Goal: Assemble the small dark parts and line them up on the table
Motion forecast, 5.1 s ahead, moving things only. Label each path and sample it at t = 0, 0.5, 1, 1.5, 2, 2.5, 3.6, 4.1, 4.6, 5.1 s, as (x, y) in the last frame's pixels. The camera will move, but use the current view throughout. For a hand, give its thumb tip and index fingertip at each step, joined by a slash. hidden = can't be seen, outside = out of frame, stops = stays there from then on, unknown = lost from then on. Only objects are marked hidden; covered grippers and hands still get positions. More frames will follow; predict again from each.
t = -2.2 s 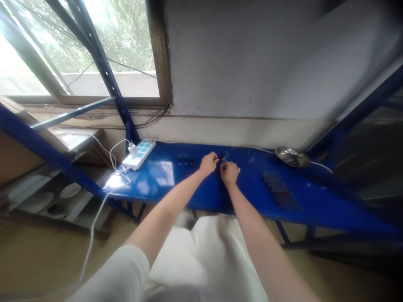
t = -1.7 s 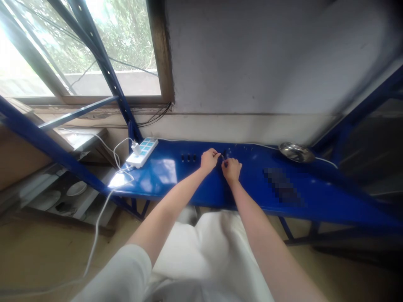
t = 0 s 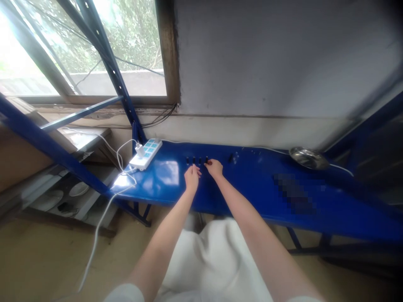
small dark cylindrical part: hidden hidden (232, 158) (232, 158) (232, 158) (234, 157) (236, 159) (236, 160) (234, 165) (232, 167)
left hand: (194, 165)/(199, 171) (195, 166)/(200, 172) (209, 172)/(208, 181) (212, 175)/(210, 183) (222, 175)/(224, 174) (231, 163)/(234, 153) (236, 159)/(236, 158) (236, 159)/(237, 159) (232, 165)/(234, 165) (229, 167)/(231, 168)
right hand: (206, 163)/(206, 164) (211, 164)/(211, 164) (236, 164)/(239, 163) (234, 162)/(235, 163) (241, 167)/(240, 166) (240, 167)/(239, 166) (239, 167)/(238, 166) (236, 167)/(235, 168) (233, 168)/(233, 169) (232, 168)/(231, 170)

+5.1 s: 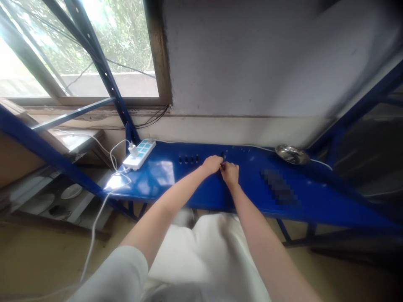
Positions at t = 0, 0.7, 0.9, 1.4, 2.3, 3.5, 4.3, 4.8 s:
small dark cylindrical part: (222, 164) (215, 164) (208, 162) (203, 159) stops
small dark cylindrical part: hidden (222, 156) (222, 156) (222, 156) (223, 156) (205, 169) stops
left hand: (219, 165)/(221, 166) (195, 165)/(197, 167) (193, 166)/(196, 170) (193, 167)/(196, 171) (194, 167)/(197, 171) (203, 171)/(205, 168) (201, 170)/(203, 167) (199, 169)/(201, 165)
right hand: (222, 166)/(222, 167) (215, 164)/(215, 164) (206, 163)/(209, 164) (200, 163)/(202, 162) (219, 157)/(225, 156) (208, 169)/(206, 168) (210, 166)/(209, 167) (211, 166)/(210, 166)

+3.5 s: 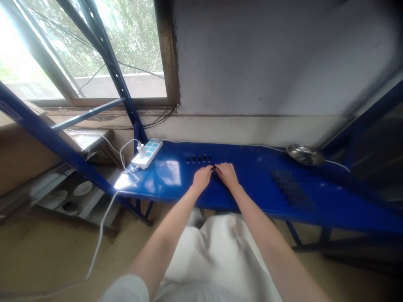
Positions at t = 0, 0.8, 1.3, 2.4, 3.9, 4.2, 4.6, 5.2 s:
small dark cylindrical part: (213, 169) (213, 167) (213, 166) (221, 159) (216, 158) stops
left hand: (211, 171)/(213, 168) (209, 170)/(211, 167) (207, 168)/(209, 165) (210, 170)/(212, 166) (200, 167)/(203, 169) stops
right hand: (216, 169)/(214, 168) (218, 166)/(217, 167) (219, 166)/(217, 166) (219, 161)/(220, 162) (226, 169)/(224, 169) stops

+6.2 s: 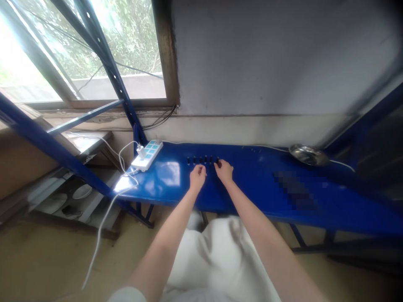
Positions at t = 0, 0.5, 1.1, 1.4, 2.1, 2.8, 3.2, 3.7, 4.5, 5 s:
small dark cylindrical part: (217, 160) (213, 169) (214, 170) (215, 171) (212, 172) (211, 171) (207, 169) (209, 172) (209, 171) (218, 167)
left hand: (204, 168)/(205, 167) (210, 172)/(213, 167) (210, 172)/(213, 169) (211, 173)/(214, 171) (208, 168)/(209, 179) (209, 169)/(211, 176) (204, 167)/(206, 171) (208, 169)/(209, 171) (206, 168)/(208, 168) (206, 171)/(208, 172)
right hand: (216, 164)/(215, 164) (216, 171)/(213, 170) (220, 168)/(217, 174) (221, 167)/(219, 175) (219, 168)/(218, 177) (221, 167)/(221, 176) (225, 166)/(223, 175) (212, 172)/(211, 175) (211, 174)/(208, 175) (216, 167)/(218, 172)

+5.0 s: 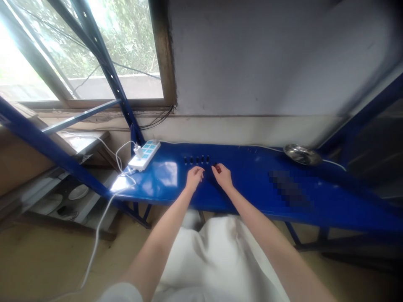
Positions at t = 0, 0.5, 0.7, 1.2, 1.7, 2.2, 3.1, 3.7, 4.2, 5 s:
small dark cylindrical part: (214, 166) (229, 154) (228, 153) (228, 154) stops
small clear cap: (213, 168) (230, 155) (230, 153) (229, 153) (229, 153) (228, 153) (228, 153) hidden hidden hidden
left hand: (202, 170)/(204, 172) (202, 170)/(205, 172) (202, 170)/(205, 172) (202, 170)/(205, 173) (202, 170)/(205, 172) (202, 172)/(206, 175) (203, 168)/(197, 158) (204, 161)/(206, 162) stops
right hand: (213, 166)/(214, 171) (228, 156)/(228, 157) (228, 155)/(229, 156) (227, 158)/(227, 157) (228, 159)/(228, 158) (211, 166)/(212, 163) (207, 161)/(208, 162) (211, 169)/(211, 167) (216, 156)/(217, 157) (219, 156)/(219, 171)

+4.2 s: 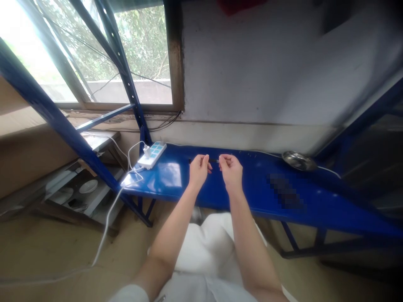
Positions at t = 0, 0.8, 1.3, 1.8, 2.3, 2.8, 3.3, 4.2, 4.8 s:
small dark cylindrical part: (213, 161) (215, 160) (215, 160) (214, 158) (217, 157) (209, 156) (211, 160) (226, 161) (227, 159)
small clear cap: hidden (220, 161) (221, 160) (221, 159) (224, 156) (228, 151) (213, 156) (225, 160) (229, 158)
left hand: (208, 155)/(209, 161) (210, 157)/(212, 161) (212, 155)/(211, 167) (213, 153)/(208, 163) (216, 155)/(213, 159) (207, 154)/(205, 156) (211, 160)/(210, 159) (200, 165)/(200, 166) (201, 169)/(202, 172)
right hand: (220, 156)/(221, 157) (223, 156)/(222, 169) (224, 158)/(224, 169) (225, 158)/(225, 166) (226, 156)/(224, 159) (239, 151)/(233, 153) (210, 164)/(208, 165) (223, 160)/(225, 163) (226, 161)/(227, 162)

